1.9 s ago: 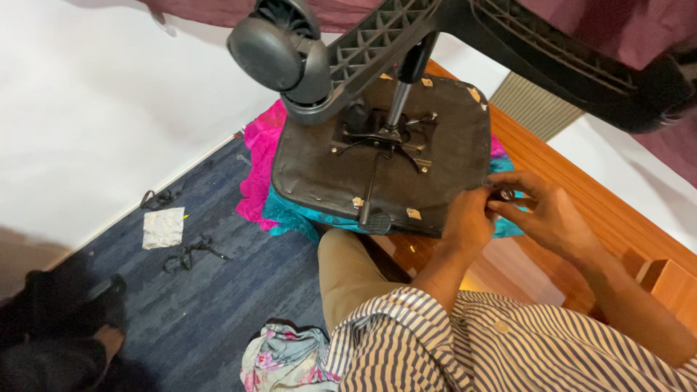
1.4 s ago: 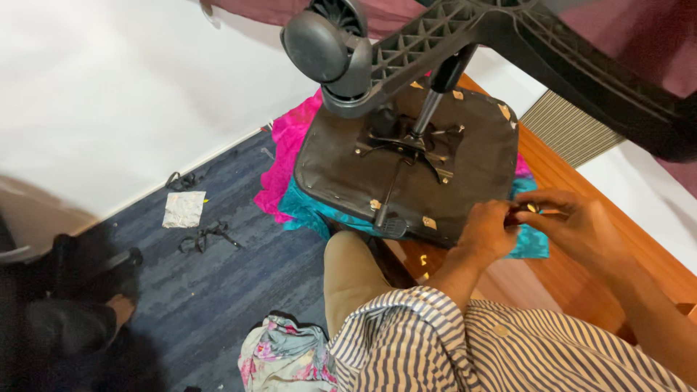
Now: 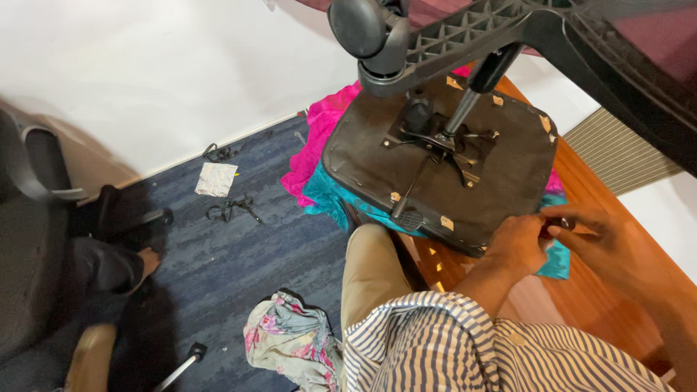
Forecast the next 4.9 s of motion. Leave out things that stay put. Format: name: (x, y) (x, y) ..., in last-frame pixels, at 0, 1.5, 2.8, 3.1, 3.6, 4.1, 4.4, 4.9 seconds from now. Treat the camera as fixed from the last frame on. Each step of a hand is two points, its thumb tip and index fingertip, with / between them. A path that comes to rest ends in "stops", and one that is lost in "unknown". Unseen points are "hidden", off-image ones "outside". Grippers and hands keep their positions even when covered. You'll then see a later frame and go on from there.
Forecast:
screwdriver with dark red handle: (553, 224) (500, 212) (481, 212) (481, 208) (473, 195) (478, 194) (474, 195) (477, 190)
left hand: (550, 235)/(550, 227) (487, 235)/(468, 216) (481, 248)/(447, 207) (475, 247)/(448, 207) (456, 223)/(436, 196) (456, 229)/(434, 199) (464, 242)/(440, 204) (462, 242)/(442, 207)
right hand: (553, 231)/(546, 215) (505, 221)/(502, 202) (477, 218)/(478, 205) (476, 214)/(475, 201) (469, 198)/(468, 187) (472, 195)/(472, 186) (468, 197)/(470, 187) (474, 187)/(478, 183)

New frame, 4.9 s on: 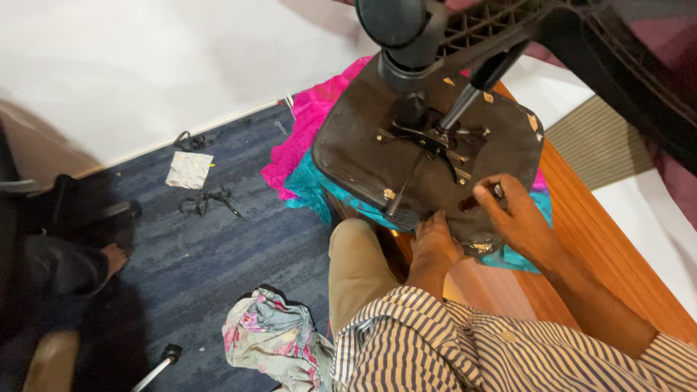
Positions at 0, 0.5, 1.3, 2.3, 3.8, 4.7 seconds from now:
left hand: (458, 247)/(439, 211) (454, 251)/(440, 221) (485, 204)/(472, 197) (477, 211)/(475, 192) (481, 207)/(474, 201) (483, 213)/(481, 198)
right hand: (480, 195)/(483, 190) (474, 193)/(494, 183) (479, 192)/(496, 190) (481, 200)/(472, 183) (479, 191)/(479, 191) (491, 188)/(483, 180)

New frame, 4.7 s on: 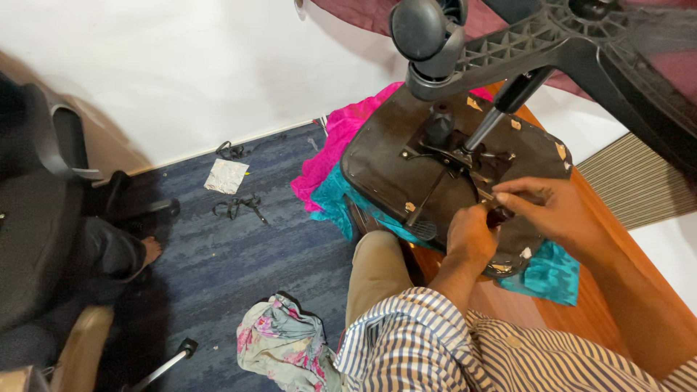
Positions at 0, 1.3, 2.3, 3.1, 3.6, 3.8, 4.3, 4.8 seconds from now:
right hand: (505, 201)/(497, 193) (502, 214)/(492, 198) (496, 205)/(495, 203) (500, 207)/(498, 199) (489, 262)/(489, 250) (501, 238)/(499, 209) (495, 206)/(493, 195) (499, 209)/(493, 197)

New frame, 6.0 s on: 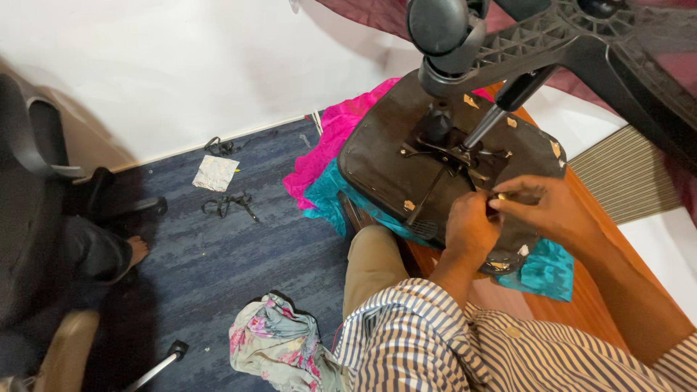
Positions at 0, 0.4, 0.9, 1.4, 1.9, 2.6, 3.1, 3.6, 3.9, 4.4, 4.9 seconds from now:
right hand: (494, 204)/(494, 192) (495, 200)/(493, 194) (496, 202)/(497, 192) (504, 209)/(498, 191) (502, 201)/(509, 198) (499, 196)/(507, 191) (502, 204)/(490, 186) (500, 197)/(497, 191) (491, 201)/(490, 189) (498, 205)/(489, 192) (495, 210)/(484, 199)

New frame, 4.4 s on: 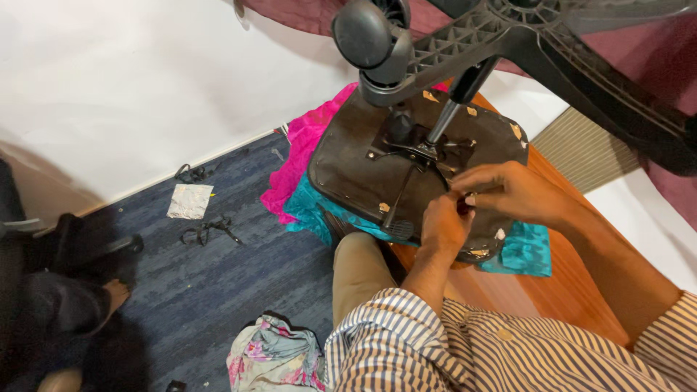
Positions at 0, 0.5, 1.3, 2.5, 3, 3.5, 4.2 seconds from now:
left hand: (473, 210)/(467, 199) (468, 203)/(461, 197) (467, 203)/(462, 194) (467, 206)/(457, 179) (469, 201)/(453, 189) (470, 198)/(466, 184) (465, 201)/(459, 183)

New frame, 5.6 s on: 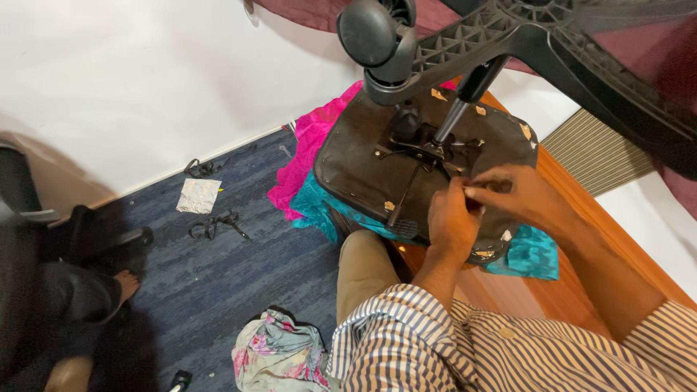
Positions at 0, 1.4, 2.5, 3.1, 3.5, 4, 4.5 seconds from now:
left hand: (481, 207)/(469, 184) (476, 201)/(464, 192) (473, 201)/(463, 186) (476, 209)/(463, 182) (477, 210)/(462, 193) (465, 204)/(458, 179) (472, 208)/(460, 184)
right hand: (473, 193)/(473, 184) (472, 196)/(482, 185) (470, 192)/(472, 180) (463, 200)/(460, 188) (462, 198)/(464, 188) (462, 201)/(459, 181) (462, 198)/(459, 184)

